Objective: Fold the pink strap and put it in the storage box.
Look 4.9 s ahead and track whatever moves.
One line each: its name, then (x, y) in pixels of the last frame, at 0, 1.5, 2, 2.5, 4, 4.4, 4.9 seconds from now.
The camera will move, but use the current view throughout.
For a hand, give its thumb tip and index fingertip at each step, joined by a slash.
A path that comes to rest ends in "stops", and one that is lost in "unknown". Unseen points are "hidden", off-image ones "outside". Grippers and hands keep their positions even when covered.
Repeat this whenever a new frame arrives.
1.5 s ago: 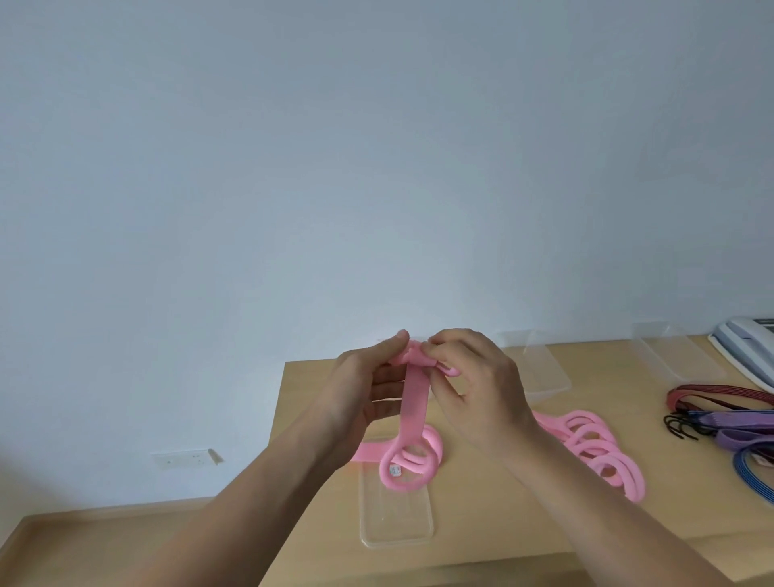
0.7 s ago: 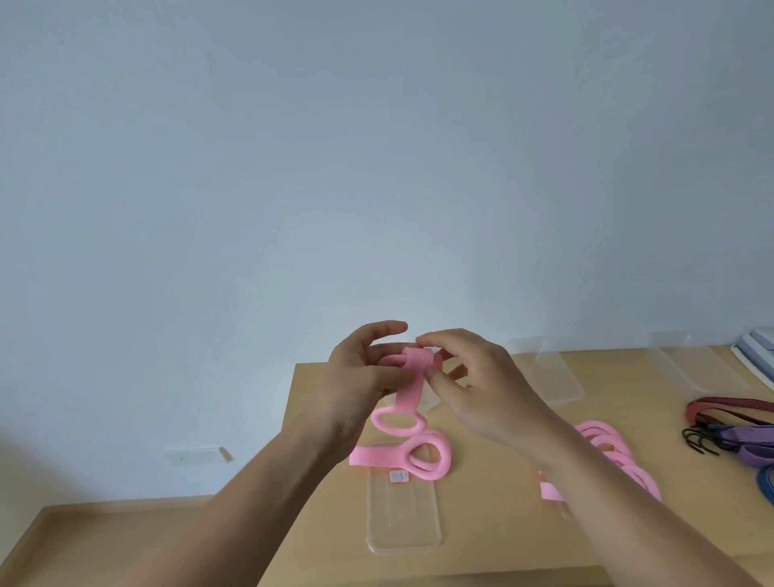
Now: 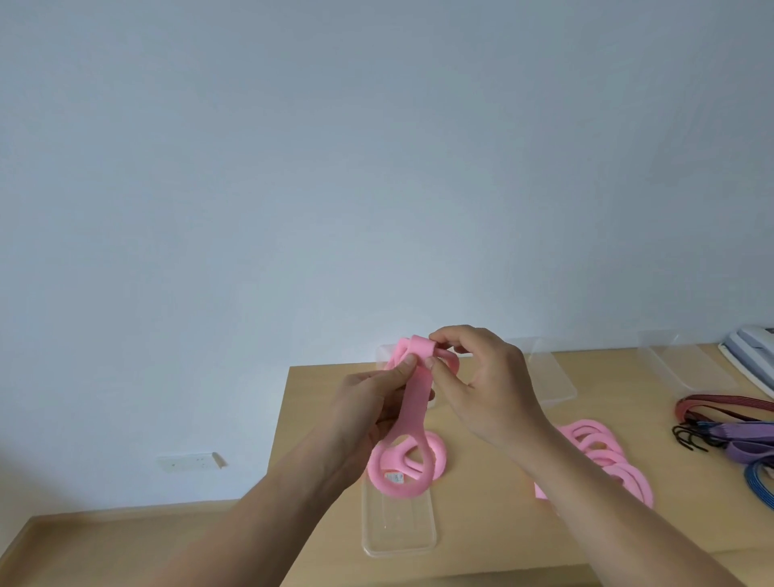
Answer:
pink strap with ring handles: (415, 402) (440, 386) (422, 383) (435, 374) (395, 378) (395, 382) (401, 386)
left hand: (418, 356)/(431, 383) (452, 349)/(467, 370) (438, 357)/(452, 373) (439, 388)/(447, 366) (374, 382)/(366, 377) (378, 386)/(375, 381) (371, 401)/(369, 392)
right hand: (433, 356)/(432, 343) (452, 379)/(444, 358) (451, 377)/(435, 370) (445, 365)/(424, 352) (402, 388)/(398, 370) (403, 388)/(404, 377) (430, 392)/(434, 383)

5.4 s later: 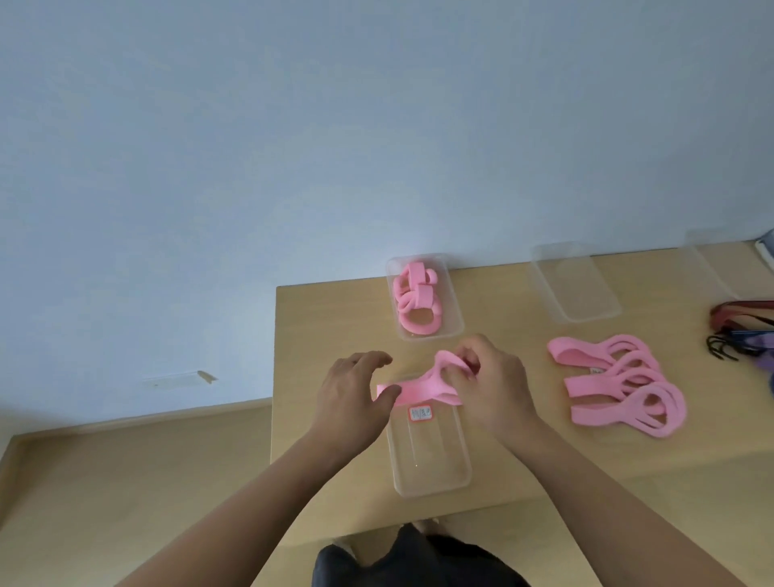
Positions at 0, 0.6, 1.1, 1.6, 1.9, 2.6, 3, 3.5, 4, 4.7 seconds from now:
pink strap with ring handles: (423, 386) (485, 395) (581, 409) (559, 405) (549, 380) (564, 400) (562, 403) (563, 404) (563, 402) (588, 403)
left hand: (394, 383)/(388, 353) (520, 343)/(499, 359) (676, 325)/(656, 333) (613, 310)/(634, 300) (616, 294)/(578, 292) (562, 310)/(594, 317) (604, 361)/(614, 345) (588, 343)/(587, 352) (586, 351)/(610, 355) (608, 356)/(638, 341)
right hand: (456, 367)/(461, 365) (636, 279)/(614, 276) (662, 299)/(659, 296) (629, 294)/(622, 265) (599, 279)/(590, 263) (601, 329)/(581, 325) (609, 338)/(598, 312) (618, 329)/(610, 328) (613, 342)/(615, 333) (655, 353)/(641, 338)

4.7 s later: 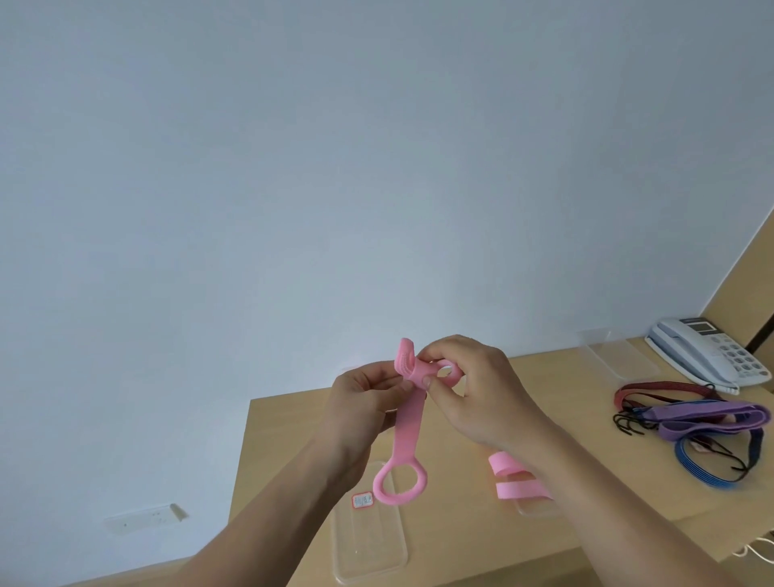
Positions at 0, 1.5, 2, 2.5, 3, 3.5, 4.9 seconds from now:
pink strap with ring handles: (409, 418) (418, 413) (409, 415) (409, 423) (422, 419) (421, 409) (389, 400)
left hand: (412, 385)/(426, 374) (399, 396)/(422, 390) (412, 379)/(430, 382) (405, 391)/(416, 368) (426, 374)/(437, 385) (429, 358)/(443, 375) (396, 367)/(417, 383)
right hand: (430, 377)/(417, 368) (440, 380)/(427, 378) (422, 393)/(408, 384) (424, 376)/(415, 352) (442, 366)/(438, 358) (442, 377)/(436, 369) (407, 390)/(403, 382)

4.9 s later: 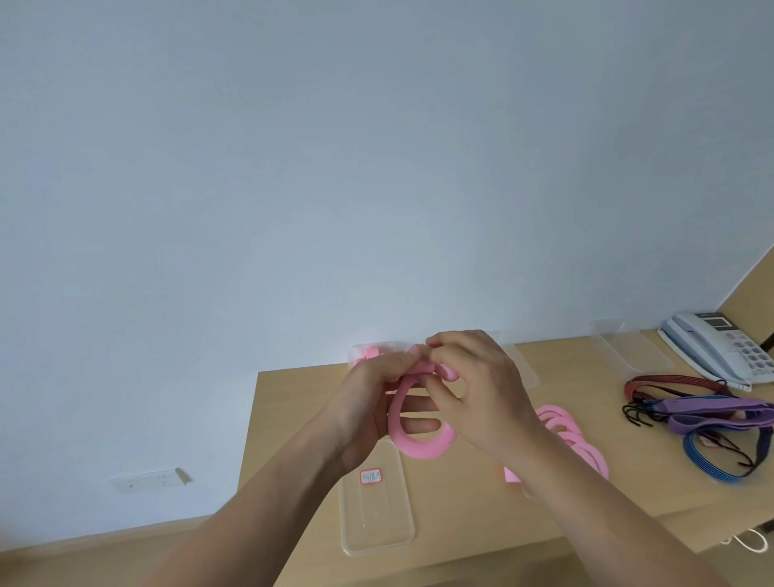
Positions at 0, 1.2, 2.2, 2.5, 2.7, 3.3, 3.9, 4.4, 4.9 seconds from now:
pink strap with ring handles: (411, 381) (338, 423) (368, 396) (371, 390) stops
pink strap with ring handles: (580, 461) (580, 461) (580, 461) (580, 461) (580, 461) (571, 433) (679, 404) outside outside
left hand: (423, 348)/(441, 365) (340, 437)/(352, 411) (344, 396)/(346, 386) (353, 392)/(346, 381) (363, 398)/(359, 381) (507, 483)/(508, 455) (586, 447)/(567, 420) (628, 332)/(633, 333) (630, 305)/(625, 294)
right hand: (430, 372)/(428, 364) (338, 440)/(337, 410) (380, 392)/(375, 388) (375, 395)/(371, 377) (391, 403)/(392, 381) (590, 471)/(599, 470) (607, 410)/(607, 403) (656, 305)/(663, 297) (647, 299)/(650, 297)

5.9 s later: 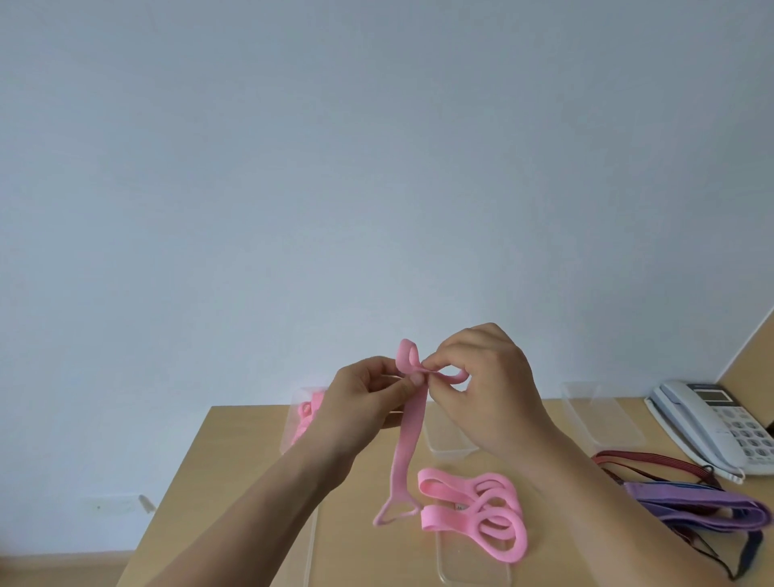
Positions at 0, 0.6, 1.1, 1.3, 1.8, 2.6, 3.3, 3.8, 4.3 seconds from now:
pink strap with ring handles: (409, 430) (420, 439) (424, 434) (421, 440) (424, 445) (432, 442) (444, 449) (451, 449) (450, 443)
left hand: (418, 376)/(421, 376) (420, 381)/(438, 381) (429, 386)/(424, 361) (435, 385)/(427, 374) (438, 394)/(450, 399) (447, 395)/(457, 399) (430, 401)/(454, 399) (448, 367)/(463, 394) (459, 401)/(456, 386)
right hand: (429, 371)/(426, 373) (436, 391)/(426, 388) (436, 382)/(431, 383) (448, 378)/(440, 379) (456, 385)/(444, 378) (451, 380)/(445, 388) (460, 398)/(468, 402) (472, 391)/(461, 391) (466, 390)/(462, 388)

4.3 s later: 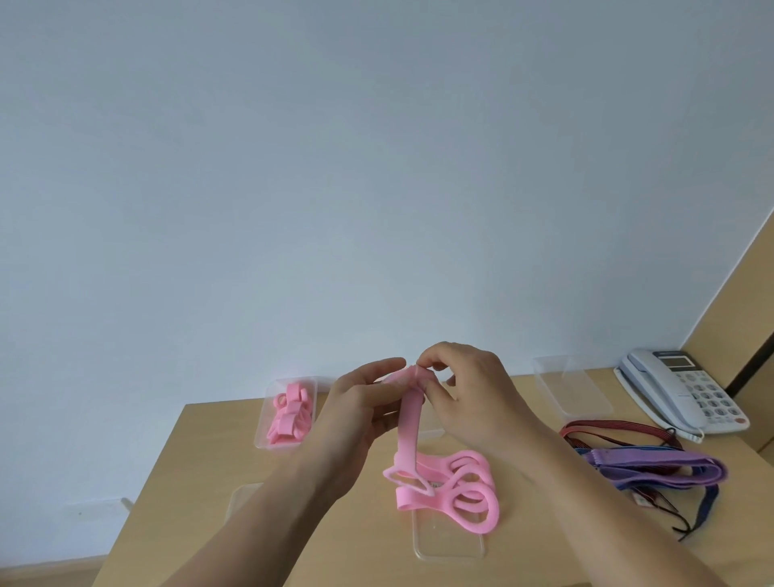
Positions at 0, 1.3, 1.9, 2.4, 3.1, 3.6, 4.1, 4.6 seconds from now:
pink strap with ring handles: (409, 424) (393, 410) (398, 404) (394, 399) (401, 404) (399, 397) (405, 402) (405, 413)
left hand: (411, 382)/(413, 368) (398, 382)/(406, 371) (401, 376)/(412, 380) (396, 370)/(410, 376) (402, 393)/(403, 379) (394, 394)/(407, 373) (404, 390)/(414, 398) (408, 389)/(418, 394)
right hand: (421, 370)/(417, 369) (409, 370)/(398, 354) (416, 372)/(409, 365) (412, 384)/(402, 372) (414, 377)/(408, 376) (420, 380)/(412, 386) (425, 378)/(416, 376) (426, 385)/(412, 376)

